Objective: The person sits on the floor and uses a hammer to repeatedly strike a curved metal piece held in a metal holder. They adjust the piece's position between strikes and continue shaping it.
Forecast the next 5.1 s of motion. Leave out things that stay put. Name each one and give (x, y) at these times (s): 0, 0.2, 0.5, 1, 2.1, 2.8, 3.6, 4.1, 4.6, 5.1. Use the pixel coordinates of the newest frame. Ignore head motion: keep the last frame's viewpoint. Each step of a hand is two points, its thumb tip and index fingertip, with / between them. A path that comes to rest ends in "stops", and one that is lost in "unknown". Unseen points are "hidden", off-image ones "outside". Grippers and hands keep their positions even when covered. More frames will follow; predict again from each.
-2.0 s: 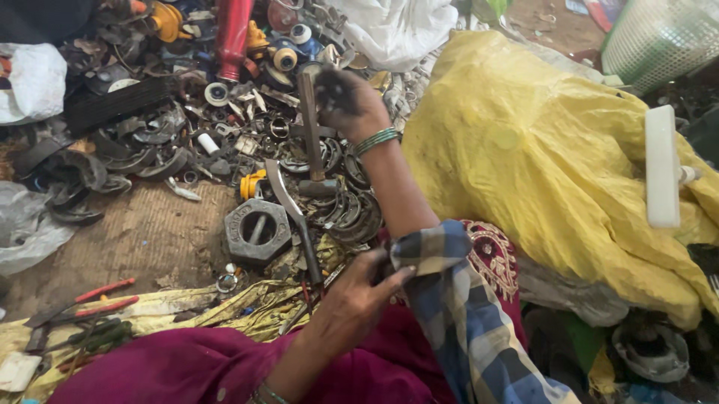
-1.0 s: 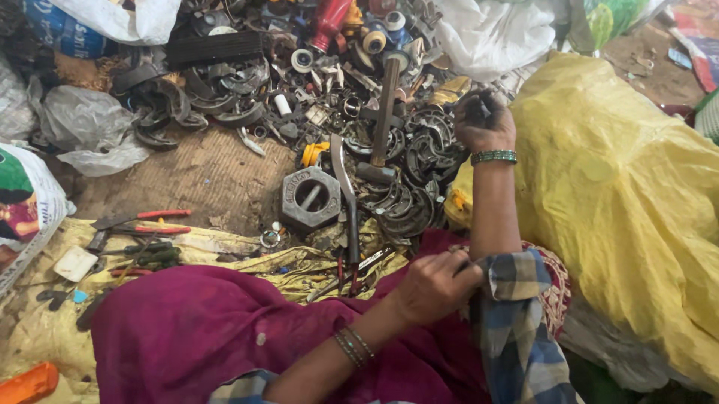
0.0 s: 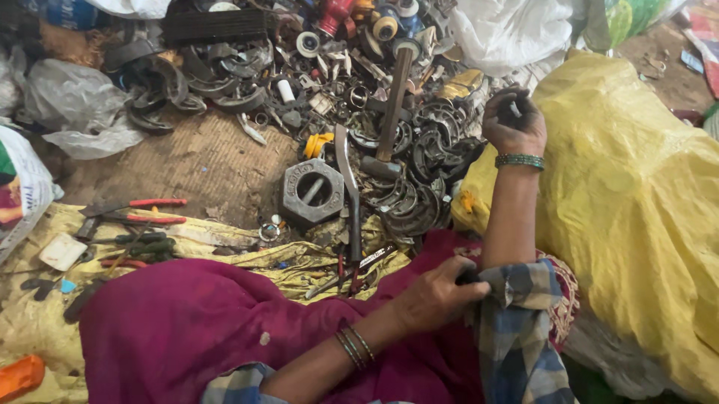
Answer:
wooden-handled hammer: (390, 126) (390, 126) (390, 126) (390, 126) (390, 126) (390, 126) (390, 126) (390, 126) (400, 117) (442, 161)
curved metal brake shoe: hidden hidden hidden hidden hidden (390, 204) (370, 184) (332, 172) (316, 172) (309, 168)
left hand: (470, 300)/(488, 287) (478, 301)/(492, 295) (427, 304)/(453, 298) (302, 192)/(290, 172) (319, 198)/(305, 180) (305, 184)/(287, 162) (348, 216)/(353, 202) (322, 199)/(318, 177) (306, 186)/(307, 185) (305, 182)/(306, 184)
right hand: (523, 79)/(528, 79) (516, 70)/(518, 70) (533, 58)/(538, 52) (439, 130)/(444, 126) (419, 147)/(429, 152) (389, 231)/(382, 201) (410, 160)/(402, 154) (379, 162)/(383, 147) (382, 134)/(379, 116) (404, 167)/(433, 162)

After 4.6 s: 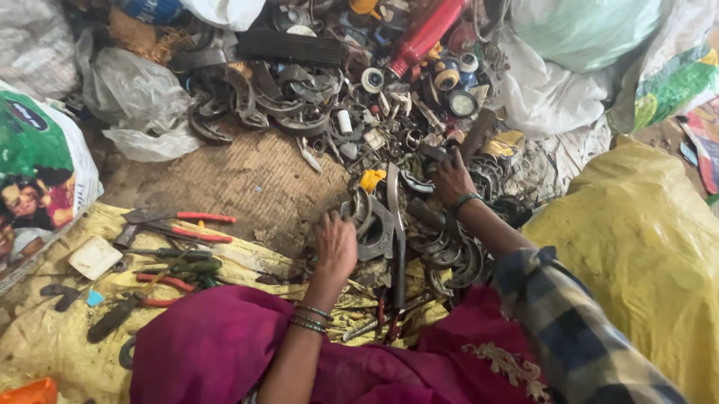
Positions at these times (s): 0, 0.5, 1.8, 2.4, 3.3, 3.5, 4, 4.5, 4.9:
wooden-handled hammer: (452, 171) (485, 220) (398, 246) (393, 243) (457, 215) (498, 223) (483, 211) (414, 239) (416, 234)
curved metal brake shoe: (362, 211) (356, 206) (345, 211) (348, 209) (351, 208) (350, 209) (348, 206) stops
left hand: (350, 224)/(349, 222) (351, 220)/(349, 222) (334, 234)/(334, 238) (339, 229)/(334, 233) (337, 225)/(340, 222) (335, 230)/(336, 233) (334, 230)/(337, 229) (335, 222)/(339, 218) (338, 228)/(339, 225)
right hand: (429, 183)/(427, 165) (444, 219)/(472, 218) (377, 254)/(390, 234) (378, 247)/(391, 231) (437, 233)/(444, 217) (445, 231)/(457, 222) (455, 234)/(463, 216) (405, 243)/(407, 236) (398, 238)/(401, 234)

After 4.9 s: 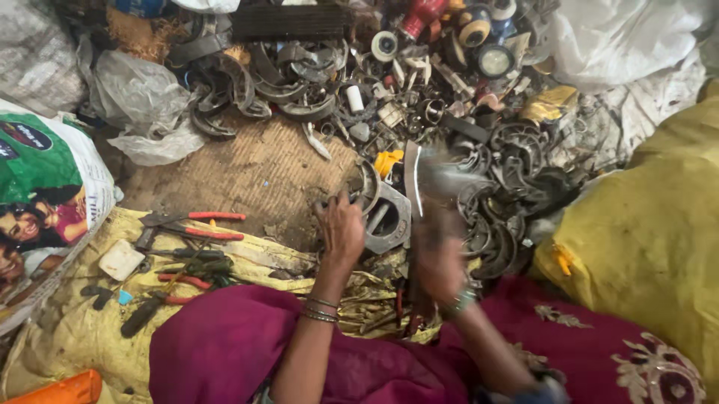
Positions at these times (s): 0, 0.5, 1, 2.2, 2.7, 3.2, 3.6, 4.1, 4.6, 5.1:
wooden-handled hammer: (438, 222) (420, 231) (404, 232) (480, 216) (461, 212) (444, 226) (437, 230) (404, 253) (448, 226) (567, 234)
curved metal brake shoe: (368, 185) (357, 188) (351, 181) (364, 181) (362, 176) (348, 181) stops
left hand: (358, 213)/(360, 209) (351, 201)/(350, 197) (348, 209)/(345, 198) (358, 208)/(360, 199) (352, 207)/(356, 198) (344, 206)/(348, 202) (346, 203)/(348, 204) (340, 200)/(340, 202) (347, 201)/(345, 207) (345, 209)/(349, 209)
right hand: (422, 224)/(427, 218) (413, 234)/(414, 220) (398, 233)/(409, 222) (447, 220)/(456, 202) (455, 222)/(457, 211) (430, 246)/(437, 220) (430, 243)/(431, 225) (390, 248)/(404, 228) (416, 235)/(427, 214) (524, 269)/(529, 237)

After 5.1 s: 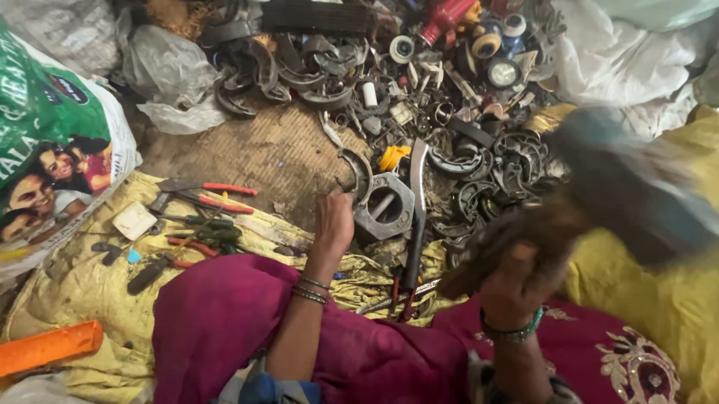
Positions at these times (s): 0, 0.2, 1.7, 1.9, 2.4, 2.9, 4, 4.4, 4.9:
wooden-handled hammer: (562, 219) (443, 222) (419, 265) (417, 267) (418, 263) (473, 208) (485, 212) (422, 208) (597, 202)
curved metal brake shoe: (359, 174) (359, 175) (359, 200) (362, 199) (373, 188) (375, 186) (372, 183) stops
left hand: (350, 199)/(353, 200) (347, 200)/(350, 202) (364, 214)/(362, 175) (364, 222)/(351, 194) (357, 203)/(358, 193) (356, 203)/(363, 197) (352, 198)/(360, 193) (352, 200)/(357, 200) (347, 199)/(354, 195)
right hand: (520, 250)/(527, 222) (418, 222)/(431, 201) (421, 252)/(414, 254) (419, 250)/(416, 258) (414, 250)/(417, 246) (447, 224)/(457, 211) (466, 226)/(471, 209) (427, 219)/(427, 202) (520, 227)/(541, 204)

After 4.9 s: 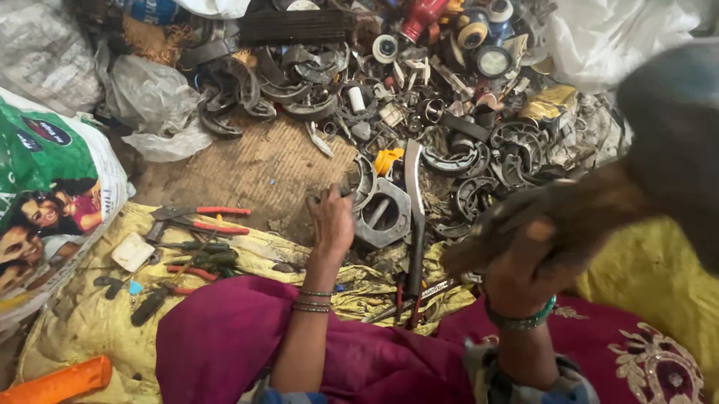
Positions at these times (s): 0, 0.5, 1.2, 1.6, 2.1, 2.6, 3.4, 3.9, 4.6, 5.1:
wooden-handled hammer: (601, 196) (451, 221) (428, 230) (487, 221) (491, 210) (411, 241) (418, 234) (397, 234) (440, 211) (469, 230)
curved metal brake shoe: (365, 183) (366, 181) (364, 182) (365, 182) (354, 181) (352, 184) (353, 187) (352, 188) (352, 190) (346, 194)
left hand: (346, 204)/(353, 200) (347, 203)/(354, 196) (348, 196)/(349, 193) (346, 204)/(354, 198) (341, 196)/(338, 194) (344, 195)/(342, 196) (344, 203)/(344, 208) (340, 206)/(341, 212) (335, 214)/(340, 217) (337, 209)/(337, 211)
right hand: (521, 229)/(542, 202) (448, 222)/(450, 210) (427, 231)/(428, 221) (447, 237)/(463, 220) (475, 231)/(471, 218) (404, 239)/(409, 234) (420, 246)/(419, 233) (397, 244)/(405, 231) (430, 220)/(425, 221) (467, 219)/(460, 230)

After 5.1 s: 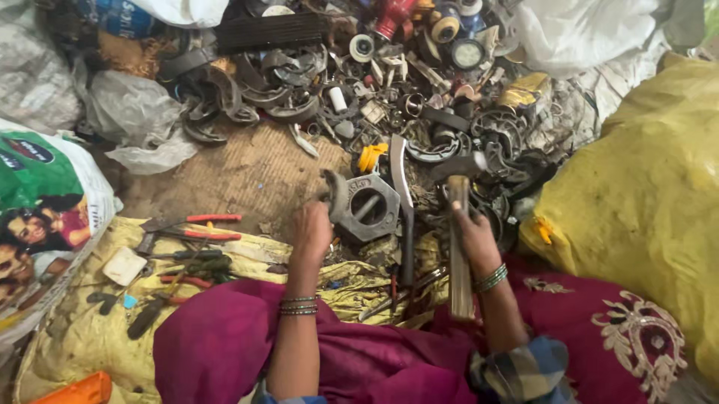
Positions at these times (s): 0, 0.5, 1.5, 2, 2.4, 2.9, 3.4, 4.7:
wooden-handled hammer: (458, 219) (462, 228) (454, 231) (450, 229) (447, 232) (448, 233) (388, 223) (410, 213)
curved metal brake shoe: (336, 193) (322, 192) (338, 206) (341, 197) (345, 206) (349, 192) stops
left hand: (328, 209)/(328, 211) (334, 205)/(317, 192) (331, 191)/(295, 167) (360, 232)/(370, 192) (354, 234)/(334, 188) (326, 214)/(334, 193) (331, 213)/(336, 203) (325, 214)/(334, 200)
right hand: (456, 208)/(450, 220) (468, 202)/(458, 208) (459, 211)/(451, 219) (457, 209)/(448, 216) (453, 207)/(444, 213) (441, 214)/(437, 222) (383, 237)/(390, 223) (396, 225)/(404, 211)

